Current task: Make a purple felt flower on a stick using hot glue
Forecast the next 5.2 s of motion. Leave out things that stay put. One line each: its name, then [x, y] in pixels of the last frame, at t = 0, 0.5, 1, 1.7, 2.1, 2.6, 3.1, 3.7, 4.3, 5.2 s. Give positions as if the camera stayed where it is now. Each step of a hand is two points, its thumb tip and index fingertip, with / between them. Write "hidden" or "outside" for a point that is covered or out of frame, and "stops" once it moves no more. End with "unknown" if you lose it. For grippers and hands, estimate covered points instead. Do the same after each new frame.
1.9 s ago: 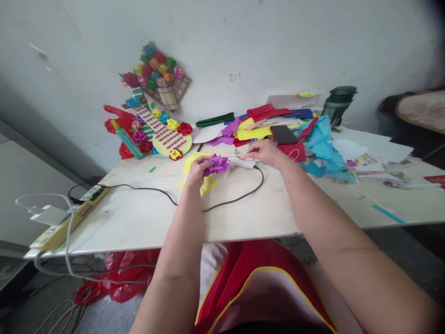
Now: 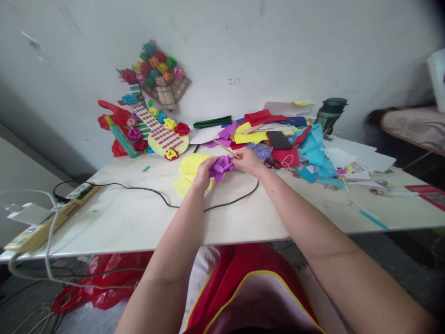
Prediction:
thin wooden stick: [228, 151] [228, 151] [228, 153] [228, 154] [229, 154] [229, 145] [223, 151] [221, 154] [222, 158] [222, 158]
left hand: [216, 158]/[221, 157] [217, 160]/[215, 155] [219, 166]/[220, 164] [219, 169]/[221, 166] [221, 168]/[221, 167] [216, 162]/[216, 163] [210, 160]/[209, 161] [215, 163]/[215, 164] [217, 164]/[218, 164] [218, 165]/[215, 158]
right hand: [230, 160]/[240, 161] [228, 161]/[231, 162] [227, 163]/[231, 164] [226, 164]/[232, 164] [224, 162]/[231, 164] [229, 155]/[231, 156] [228, 156]/[228, 160] [225, 164]/[225, 159] stops

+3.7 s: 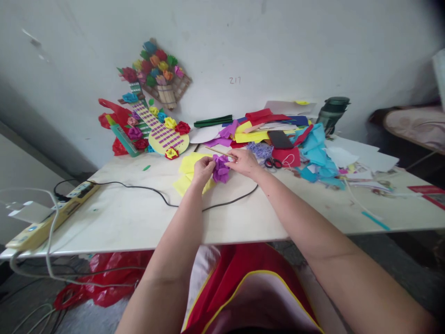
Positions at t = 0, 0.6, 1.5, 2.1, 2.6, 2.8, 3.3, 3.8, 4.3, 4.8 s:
right hand: [226, 164]/[225, 158] [228, 161]/[226, 163] [225, 160]/[224, 161] [225, 160]/[223, 161] [225, 159]/[224, 160] [225, 158]/[225, 160] [224, 158]/[224, 161] [224, 160]/[222, 160] [230, 154]/[230, 160] [231, 161]/[225, 156]

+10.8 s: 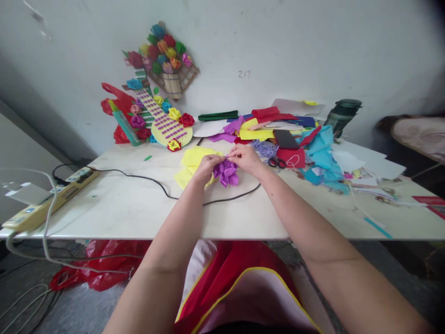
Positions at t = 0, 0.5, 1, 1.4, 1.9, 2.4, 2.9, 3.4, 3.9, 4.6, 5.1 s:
purple felt flower: [225, 173] [226, 172] [226, 172] [227, 172] [226, 172] [225, 167] [224, 164] [227, 161] [226, 160] [227, 164] [229, 168]
thin wooden stick: [227, 156] [227, 156] [227, 156] [227, 156] [227, 156] [230, 153] [231, 155] [241, 148] [240, 146] [234, 153] [231, 154]
left hand: [226, 158]/[221, 165] [224, 158]/[219, 165] [222, 156]/[218, 162] [226, 156]/[219, 164] [226, 159]/[220, 165] [222, 155]/[217, 162] [223, 152]/[219, 160] [226, 150]/[225, 156] [224, 148]/[220, 157] [224, 153]/[220, 159] [224, 158]/[223, 161]
right hand: [229, 158]/[225, 159] [228, 157]/[228, 163] [228, 157]/[225, 159] [228, 158]/[226, 160] [229, 157]/[228, 163] [236, 155]/[230, 153] [231, 156]/[232, 157] [231, 155]/[230, 156] [233, 155]/[231, 154] [239, 150]/[236, 150] [237, 157]/[228, 154]

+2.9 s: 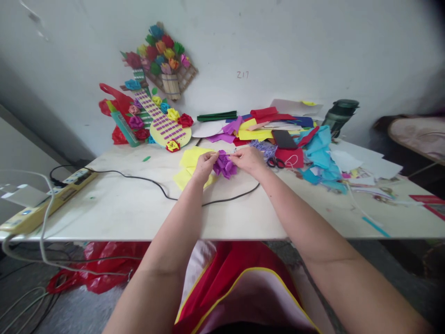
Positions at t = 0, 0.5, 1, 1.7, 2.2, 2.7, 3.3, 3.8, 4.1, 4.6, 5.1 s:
thin wooden stick: [229, 155] [240, 149] [239, 146] [233, 153] [229, 154] [230, 158] stops
left hand: [222, 152]/[218, 161] [225, 151]/[224, 156] [223, 148]/[219, 157] [222, 153]/[219, 159] [223, 158]/[222, 162] [221, 157]/[221, 161] [221, 155]/[219, 162] [224, 158]/[222, 164] [224, 156]/[224, 161] [222, 160]/[222, 158] [222, 161]/[218, 158]
right hand: [230, 156]/[231, 157] [230, 155]/[229, 157] [232, 155]/[230, 154] [238, 150]/[235, 150] [236, 157]/[227, 154] [232, 160]/[226, 159] stops

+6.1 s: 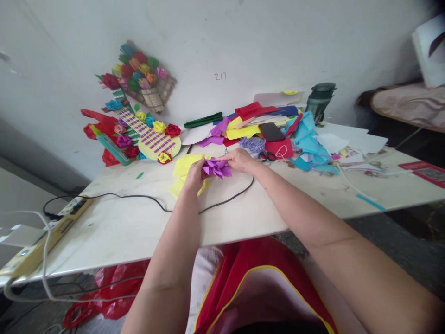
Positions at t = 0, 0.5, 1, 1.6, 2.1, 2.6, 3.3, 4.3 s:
purple felt flower: [216, 168] [217, 168] [218, 167] [205, 158] [205, 159] [201, 156] [205, 159] [208, 160]
thin wooden stick: [218, 158] [218, 158] [218, 156] [214, 143] [216, 144] [209, 142] [212, 148] [211, 151]
white hot glue gun: hidden hidden hidden [225, 159] [226, 160] [238, 153] [233, 142] [229, 146]
left hand: [207, 153]/[210, 163] [208, 156]/[210, 163] [209, 158]/[210, 163] [193, 151]/[196, 157] [194, 152]/[197, 158] [190, 151]/[194, 158] [195, 152]/[198, 159] [199, 152]/[202, 160]
right hand: [227, 161]/[215, 158] [226, 160]/[215, 159] [227, 158]/[218, 159] [228, 153]/[228, 154] [233, 167]/[229, 157] [244, 161]/[242, 158] [227, 157]/[236, 158] [224, 160]/[235, 161]

